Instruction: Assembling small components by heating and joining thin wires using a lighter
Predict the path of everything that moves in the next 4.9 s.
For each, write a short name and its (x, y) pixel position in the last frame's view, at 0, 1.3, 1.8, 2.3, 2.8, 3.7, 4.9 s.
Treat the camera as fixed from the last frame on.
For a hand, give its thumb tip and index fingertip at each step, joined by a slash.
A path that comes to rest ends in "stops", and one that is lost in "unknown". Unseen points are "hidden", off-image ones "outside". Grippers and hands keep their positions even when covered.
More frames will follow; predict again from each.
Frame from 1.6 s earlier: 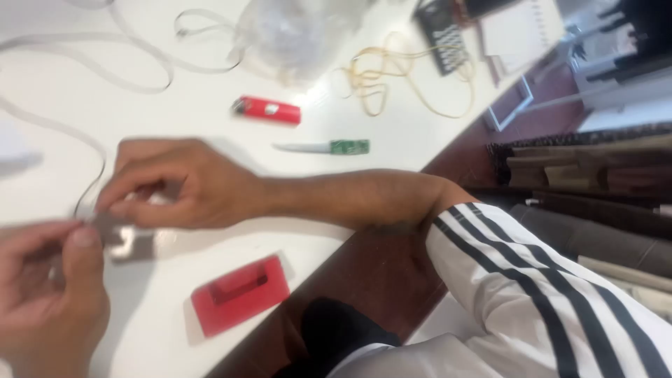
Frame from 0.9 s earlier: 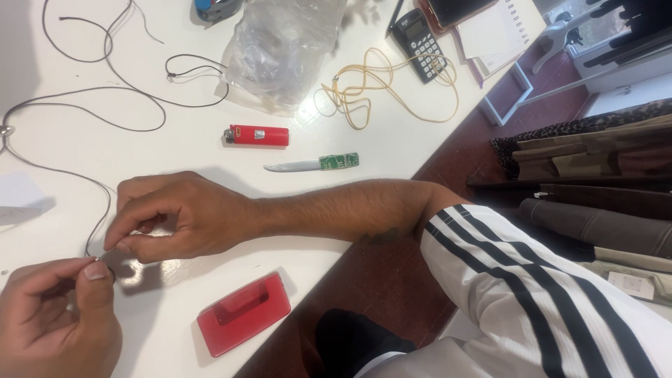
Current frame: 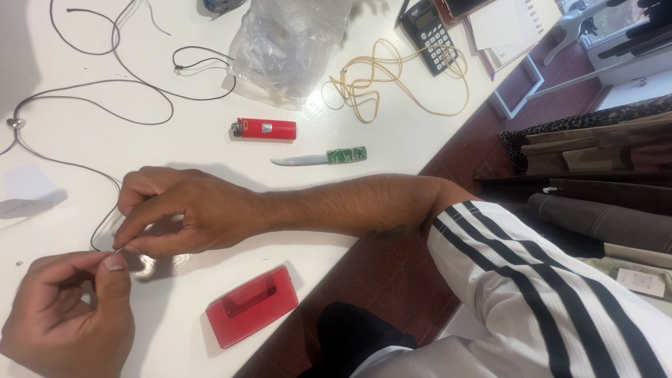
black cord necklace with metal beads: (110, 181) (111, 183) (111, 179) (115, 181) (114, 180) (113, 180) (110, 224)
left hand: (110, 248)/(103, 257) (104, 248)/(95, 264) (110, 243)/(106, 246) (132, 242)/(117, 237) (133, 241)/(121, 236) (122, 248)/(108, 254) (131, 254)/(124, 257)
right hand: (131, 251)/(117, 246) (132, 254)/(120, 254) (128, 238)/(122, 237) (134, 240)/(141, 240) (138, 247)/(147, 239) (137, 247)/(137, 247) (134, 250)/(140, 241)

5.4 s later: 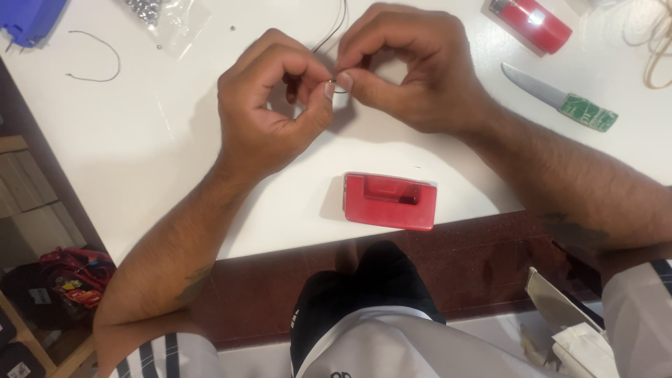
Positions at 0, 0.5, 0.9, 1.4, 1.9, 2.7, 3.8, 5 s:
black cord necklace with metal beads: (332, 34) (331, 34) (333, 29) (334, 30) (331, 31) (333, 30) (330, 18) outside
left hand: (328, 78)/(323, 85) (320, 68)/(315, 70) (322, 69)/(319, 61) (319, 59)/(317, 60) (317, 59)/(315, 57) (318, 60)/(315, 59) (299, 51)/(299, 63) (275, 73)/(273, 76)
right hand: (333, 76)/(340, 72) (337, 65)/(339, 57) (335, 72)/(340, 69) (333, 74)/(338, 68) (330, 73)/(335, 67) (330, 71)/(335, 67) (351, 56)/(350, 52) (459, 25)/(456, 21)

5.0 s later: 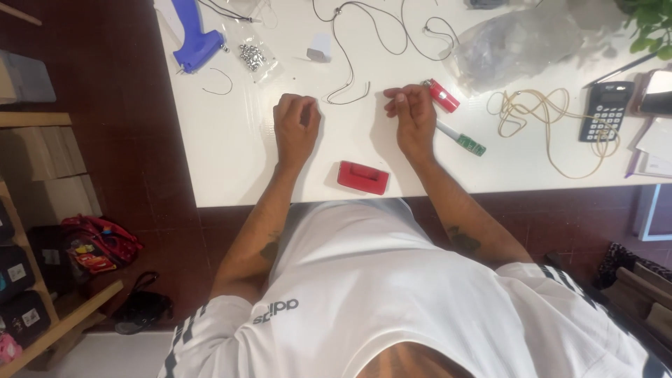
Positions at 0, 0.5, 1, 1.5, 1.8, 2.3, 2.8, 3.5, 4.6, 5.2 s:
black cord necklace with metal beads: (350, 73) (350, 73) (350, 73) (350, 73) (299, 102) (304, 96) (322, 102) (325, 113) (325, 109) (329, 102)
left hand: (314, 104)/(313, 105) (289, 119)/(289, 118) (289, 119)/(286, 116) (282, 139)/(274, 140) (276, 143)/(271, 133) (303, 138)/(305, 121) (331, 148)/(336, 141) (325, 153)/(328, 155) (333, 155)/(332, 159) (331, 146)/(334, 147)
right hand: (401, 95)/(399, 94) (401, 97)/(399, 97) (390, 114)/(386, 111) (291, 125)/(275, 92) (310, 115)/(298, 108) (320, 127)/(331, 137) (340, 151)/(340, 151) (341, 152)/(338, 153) (344, 149)/(352, 154) (336, 145)/(360, 154)

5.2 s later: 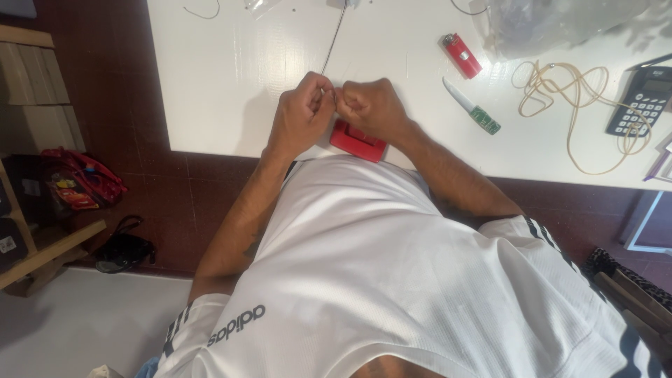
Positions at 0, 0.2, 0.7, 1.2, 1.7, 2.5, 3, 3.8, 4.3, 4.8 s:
black cord necklace with metal beads: (333, 42) (333, 44) (339, 48) (331, 49) (320, 45) (304, 53) (304, 57) (304, 54) (305, 56) (296, 64)
left hand: (329, 94)/(331, 96) (330, 90)/(330, 97) (329, 92)/(320, 110) (329, 97)/(318, 115) (323, 109)/(315, 126) (316, 104)/(315, 121) (316, 103)/(320, 115) (317, 102)/(321, 111) (319, 105)/(325, 112) (321, 111)/(319, 111)
right hand: (335, 95)/(361, 110) (337, 90)/(361, 106) (334, 96)/(358, 110) (336, 91)/(356, 111) (364, 49)/(375, 78) (392, 64)/(398, 32) (328, 95)/(325, 96) (401, 25)/outside (329, 101)/(325, 88) (327, 105)/(327, 105)

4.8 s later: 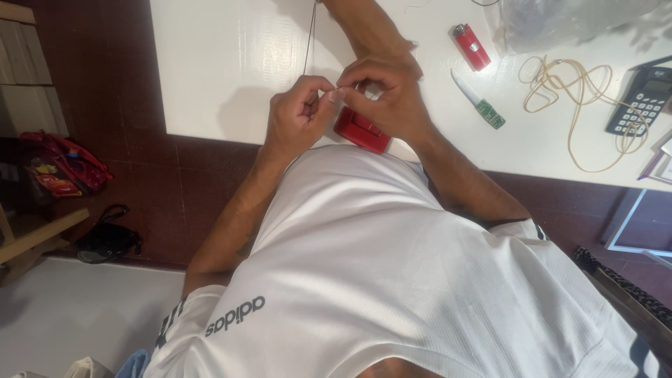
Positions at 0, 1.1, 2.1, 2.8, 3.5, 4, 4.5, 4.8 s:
black cord necklace with metal beads: (310, 42) (312, 52) (336, 55) (330, 48) (314, 52) (315, 50) stops
red lighter: (471, 47) (471, 47) (476, 62) (387, 103) (371, 109) (367, 108) (368, 105) (370, 103)
left hand: (331, 94)/(330, 94) (328, 98)/(324, 103) (328, 93)/(331, 100) (315, 82)/(322, 69) (318, 84)/(317, 83) stops
right hand: (339, 87)/(339, 87) (338, 94)/(342, 93) (477, 48)/(494, 17) (393, 79)/(373, 68) (370, 85)/(359, 88) (366, 84)/(355, 82) (369, 81)/(354, 78) (370, 81)/(352, 63)

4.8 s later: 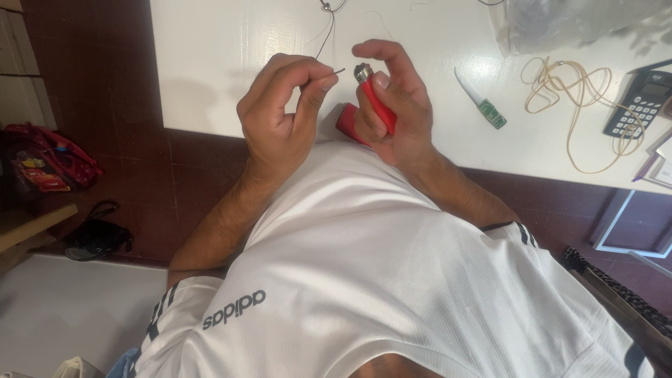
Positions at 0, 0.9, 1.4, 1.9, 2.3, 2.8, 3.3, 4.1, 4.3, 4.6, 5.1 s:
black cord necklace with metal beads: (326, 41) (334, 42) (333, 44) (348, 61) (353, 59) (349, 59) stops
red lighter: (375, 99) (378, 105) (420, 45) (455, 60) hidden hidden hidden hidden hidden hidden hidden
small knife with green handle: (480, 100) (480, 100) (480, 100) (482, 79) (467, 110) (403, 114) (395, 112) (395, 112) (396, 111) (401, 113) (403, 115)
left hand: (325, 74)/(325, 74) (330, 76)/(330, 79) (330, 74)/(333, 79) (358, 102)/(358, 109) (365, 104)/(362, 115) (361, 106)/(357, 115) (354, 104)/(346, 113) (358, 108)/(351, 111) stops
right hand: (376, 76)/(357, 58) (377, 80)/(367, 78) (417, 41)/(415, 35) (464, 91)/(485, 83) (469, 111)/(465, 115) (402, 111)/(402, 112) (386, 108)/(392, 109) (389, 109)/(395, 108) (390, 110)/(398, 108) (395, 111)/(403, 110) (398, 111)/(405, 110)

